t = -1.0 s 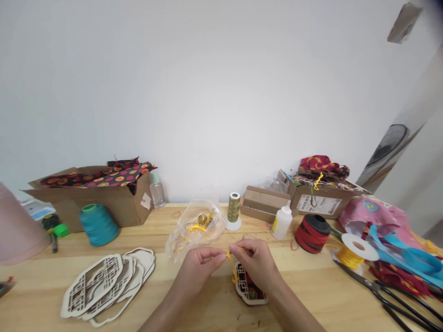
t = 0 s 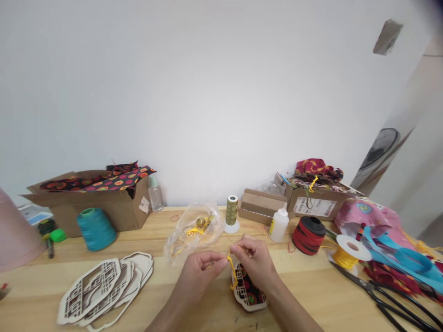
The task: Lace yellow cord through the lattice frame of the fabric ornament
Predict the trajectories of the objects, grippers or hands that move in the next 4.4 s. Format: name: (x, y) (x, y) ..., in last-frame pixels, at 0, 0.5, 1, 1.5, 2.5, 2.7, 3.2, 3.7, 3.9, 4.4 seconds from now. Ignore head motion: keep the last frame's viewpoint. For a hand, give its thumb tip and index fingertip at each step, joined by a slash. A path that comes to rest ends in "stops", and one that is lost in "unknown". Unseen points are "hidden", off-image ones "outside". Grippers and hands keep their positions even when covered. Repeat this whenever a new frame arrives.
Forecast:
fabric ornament with wooden lattice frame: (248, 290) (249, 284) (248, 298) (241, 291) (231, 279) (233, 275) (237, 274) (242, 292) (243, 290) (243, 289)
yellow cord: (230, 262) (228, 267) (227, 273) (216, 269) (214, 271) (214, 269) (213, 266) (216, 272) (217, 274) (216, 270)
left hand: (228, 260)/(228, 263) (225, 262)/(225, 269) (227, 274)/(224, 284) (219, 270)/(221, 278) (217, 270)/(219, 277) (213, 266)/(215, 253) (215, 267)/(214, 248) (220, 278)/(220, 272) (221, 279)/(222, 281) (219, 273)/(217, 277)
right hand: (232, 246)/(232, 258) (241, 237)/(244, 248) (229, 260)/(218, 262) (221, 274)/(212, 259) (219, 276)/(213, 276) (221, 272)/(217, 273) (216, 268)/(213, 270) (220, 256)/(220, 265) (223, 253)/(224, 260) (228, 250)/(225, 257)

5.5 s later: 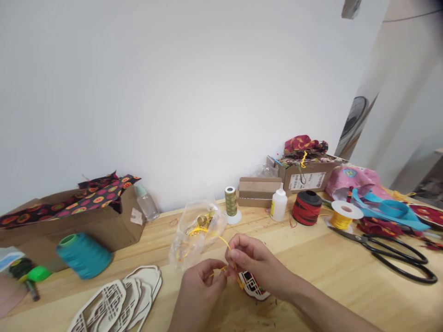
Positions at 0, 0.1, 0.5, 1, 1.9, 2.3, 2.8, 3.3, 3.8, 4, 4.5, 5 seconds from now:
fabric ornament with wooden lattice frame: (254, 284) (256, 282) (257, 280) (257, 280) (258, 275) (257, 289) stops
yellow cord: (226, 267) (227, 269) (230, 270) (230, 264) (232, 267) (228, 265) (228, 264) (229, 263) (229, 263) (229, 263) (230, 262) (233, 273)
left hand: (226, 270)/(229, 274) (226, 270)/(228, 273) (232, 271)/(234, 272) (226, 263)/(232, 257) (227, 265)/(234, 269) (226, 262)/(232, 273) (228, 265)/(232, 272) (229, 265)/(236, 259) (228, 266)/(230, 256) (230, 266)/(234, 260) (229, 266)/(233, 258) (234, 274)/(239, 284)
right hand: (233, 250)/(234, 255) (236, 243)/(237, 250) (241, 232)/(241, 240) (241, 235)/(242, 242) (248, 224)/(246, 228) (227, 271)/(224, 272) (227, 256)/(225, 270) (231, 252)/(232, 269) (229, 255)/(229, 265) (230, 256)/(229, 265) (230, 254)/(231, 264) (234, 250)/(240, 265)

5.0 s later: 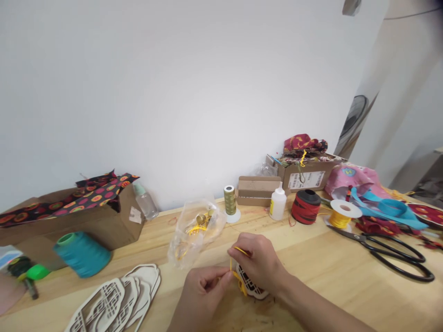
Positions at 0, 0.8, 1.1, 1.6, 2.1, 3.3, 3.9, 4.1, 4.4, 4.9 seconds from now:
fabric ornament with wooden lattice frame: (253, 287) (256, 288) (262, 267) (262, 258) hidden hidden (250, 285) stops
yellow cord: (232, 271) (225, 261) (222, 260) (224, 259) (224, 260) (222, 258) (221, 257) (223, 259) (224, 257) (221, 261)
left hand: (232, 273)/(238, 283) (225, 262)/(227, 267) (223, 261)/(222, 282) (221, 257)/(220, 278) (222, 256)/(225, 262) (222, 258)/(221, 257) (222, 259)/(217, 249) (222, 260)/(215, 250) (221, 259)/(218, 250) (227, 264)/(229, 258)
right hand: (232, 249)/(239, 263) (230, 259)/(221, 259) (225, 268)/(216, 261) (227, 262)/(218, 256) (228, 260)/(225, 261) (228, 258)/(223, 262) (226, 258)/(220, 260) (227, 260)/(223, 263) (228, 251)/(226, 254) (230, 252)/(226, 256)

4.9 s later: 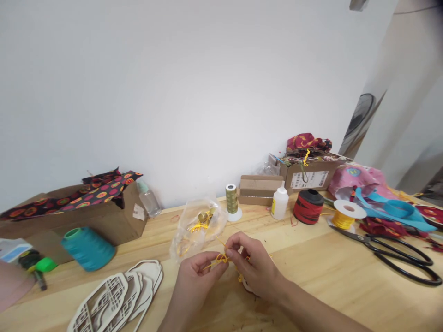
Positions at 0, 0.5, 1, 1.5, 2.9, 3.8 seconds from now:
fabric ornament with wooden lattice frame: (250, 285) (249, 279) (248, 271) (247, 271) (250, 273) (248, 267)
yellow cord: (222, 258) (224, 260) (222, 256) (223, 256) (225, 257) (213, 244)
left hand: (228, 262)/(230, 256) (226, 260)/(227, 261) (224, 254)/(222, 260) (218, 251)/(219, 267) unknown
right hand: (231, 250)/(227, 254) (235, 244)/(232, 248) (241, 227)/(242, 234) (240, 227)/(241, 233) (240, 227)/(241, 231) (226, 260)/(232, 262)

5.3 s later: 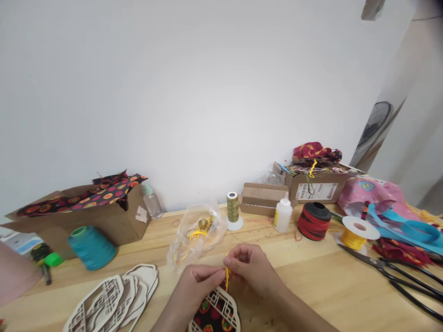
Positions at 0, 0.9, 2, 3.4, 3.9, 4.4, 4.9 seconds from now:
fabric ornament with wooden lattice frame: (215, 317) (228, 319) (241, 309) (257, 289) (255, 295) (255, 290) (256, 289)
yellow cord: (227, 275) (230, 269) (220, 257) (231, 251) (231, 256) (228, 263) (226, 263)
left hand: (229, 272)/(232, 274) (232, 274)/(239, 287) (211, 256)/(213, 255) (229, 270)/(228, 264) (226, 271)/(232, 268) (227, 266)/(227, 270) (221, 262)/(222, 268)
right hand: (224, 258)/(230, 262) (232, 264)/(235, 261) (222, 278)/(215, 249) (222, 260)/(219, 262) (223, 260)/(223, 267) (233, 243)/(238, 258) (274, 214)/(263, 232)

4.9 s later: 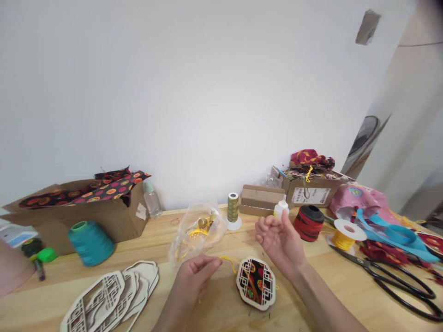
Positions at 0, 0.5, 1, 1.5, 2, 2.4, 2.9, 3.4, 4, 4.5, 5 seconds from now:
fabric ornament with wooden lattice frame: (256, 283) (253, 290) (252, 293) (253, 292) (251, 293) (255, 285) (254, 284) (253, 286) (250, 290) (250, 291) hidden
yellow cord: (227, 259) (223, 256) (224, 255) (226, 255) (223, 258) (223, 261) (225, 256) (222, 259) (221, 259) (220, 259) (218, 263)
left hand: (223, 258)/(223, 265) (220, 255)/(222, 258) (223, 258)/(225, 262) (222, 254)/(223, 258) (222, 256)/(226, 259) (221, 261)/(227, 262) (221, 255)/(221, 270) (219, 254)/(224, 266) (222, 260)/(218, 244) (221, 260)/(215, 238) (219, 256)/(212, 235)
right hand: (275, 213)/(264, 230) (230, 253)/(227, 266) (231, 253)/(222, 252) (236, 252)/(224, 250) (227, 260)/(220, 257) (228, 267)/(221, 264) (227, 259)/(220, 253) (225, 260)/(223, 263) (226, 254)/(226, 264) (225, 255)/(226, 261) (222, 268)/(219, 266)

